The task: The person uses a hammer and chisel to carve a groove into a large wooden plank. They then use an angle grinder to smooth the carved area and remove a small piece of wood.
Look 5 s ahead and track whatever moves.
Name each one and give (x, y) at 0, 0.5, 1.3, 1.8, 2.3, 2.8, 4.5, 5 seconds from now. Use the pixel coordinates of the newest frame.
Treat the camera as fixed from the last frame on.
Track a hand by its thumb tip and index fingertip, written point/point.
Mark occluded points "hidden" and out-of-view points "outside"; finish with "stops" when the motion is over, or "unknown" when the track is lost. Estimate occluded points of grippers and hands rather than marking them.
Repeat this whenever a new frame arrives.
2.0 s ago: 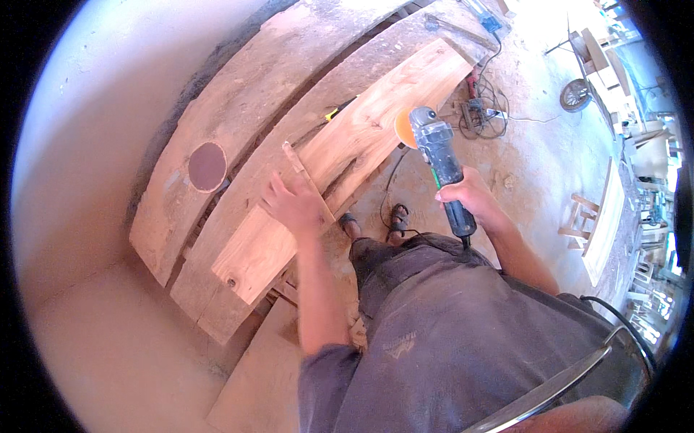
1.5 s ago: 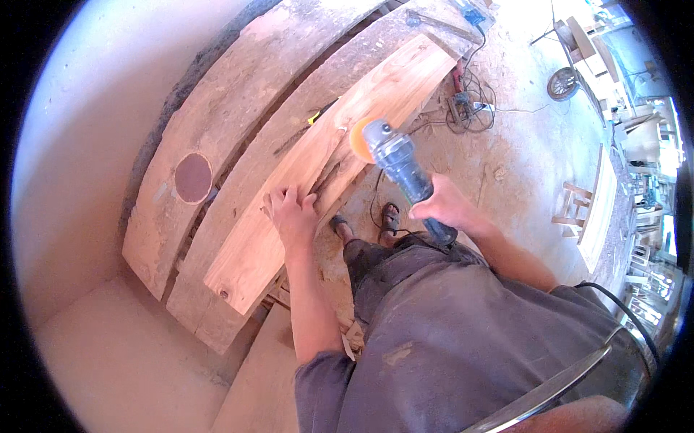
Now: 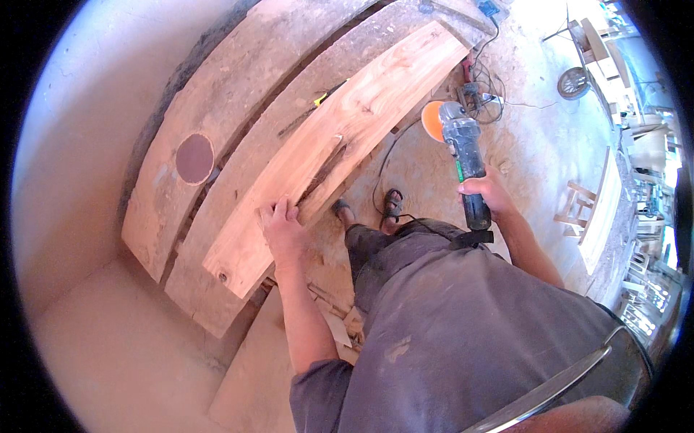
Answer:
angle grinder with orange sanding disc: (464, 157) (469, 158) (462, 159) (460, 162) (459, 162) (462, 161) (210, 291) (220, 283)
small narrow wood strip: (319, 171) (330, 163) (340, 157) (354, 165) (339, 159) (334, 169) stops
left hand: (294, 210)/(287, 200) (314, 195)/(309, 185) (344, 169)/(339, 157) (331, 193)/(331, 186) (320, 188)/(319, 183) (366, 202)/(365, 195) (216, 281)/(211, 287) (221, 273)/(210, 285)
right hand: (461, 186)/(463, 179) (466, 188)/(468, 180) (464, 189)/(465, 183) (461, 196)/(462, 184) (460, 198)/(460, 186) (462, 199)/(459, 188) (353, 179)/(339, 174) (353, 172)/(336, 169)

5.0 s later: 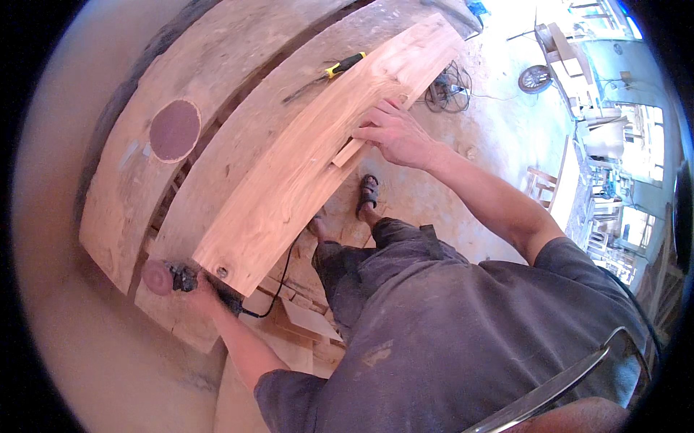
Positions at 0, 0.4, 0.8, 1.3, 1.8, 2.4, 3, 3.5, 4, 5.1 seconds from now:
small narrow wood strip: (362, 139) (357, 142) (360, 138) (364, 134) (367, 133) (368, 130) (415, 130) (478, 126) (509, 94) outside
left hand: (201, 274)/(187, 291) (194, 279)/(186, 285) (345, 163)/(343, 161) (342, 169)/(343, 168) (342, 167)/(342, 168) (337, 167)/(338, 168) (391, 159)/(381, 152) (467, 126)/(466, 131) (497, 91)/(496, 108) outside
right hand: (376, 141)/(360, 137) (371, 143)/(356, 139) (376, 135)/(366, 124) (388, 117)/(396, 118) (381, 116)/(390, 120) (388, 132)/(390, 136) (403, 141)/(397, 147) (462, 146)/(454, 140) (499, 114)/(490, 112) (505, 83)/(501, 84)

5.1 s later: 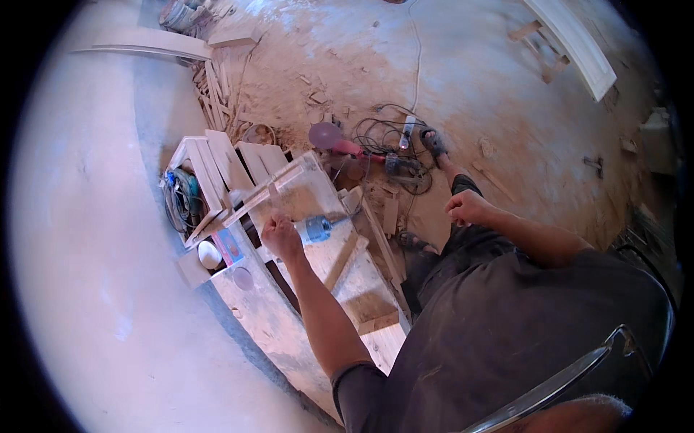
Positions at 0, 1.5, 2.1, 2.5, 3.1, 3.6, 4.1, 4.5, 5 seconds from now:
small narrow wood strip: (274, 206) (308, 158) (313, 156) stops
wooden frame saw: hidden hidden (316, 156) (302, 104) (301, 112) (299, 119) (294, 103) (299, 115) (293, 114)
left hand: (274, 212)/(288, 220) (301, 164)/(311, 169) (307, 163)/(312, 164) (308, 162)/(311, 162) (310, 161)/(313, 163) (312, 164)/(314, 166) (306, 161)/(294, 163) (311, 149)/(295, 166) (307, 157)/(296, 163)
right hand: (450, 214)/(447, 214) (332, 192)/(332, 193) (347, 160)/(343, 157) (358, 109)/(353, 105) (360, 121)/(372, 121) (355, 132)/(368, 128) (344, 106)/(360, 104) (348, 119)/(359, 112) (343, 113)/(353, 111)

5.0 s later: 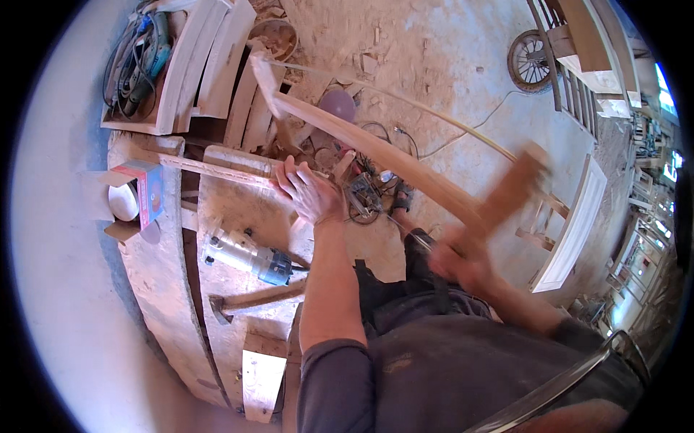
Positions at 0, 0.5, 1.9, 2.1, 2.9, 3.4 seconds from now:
small narrow wood strip: (334, 179) (335, 176) (338, 184) (332, 192) (310, 197) (258, 325)
wooden frame saw: (377, 149) (362, 139) (402, 172) (330, 129) hidden hidden
left hand: (321, 166)/(305, 165) (316, 169)/(303, 163) (317, 182)/(306, 165) (317, 179)/(304, 161) (308, 203)/(306, 196) (247, 328)/(247, 310)
right hand: (433, 255)/(440, 264) (418, 240)/(429, 251) (450, 283)/(456, 290) (368, 203)/(377, 202) (328, 205)/(319, 189) (424, 262)/(422, 253)

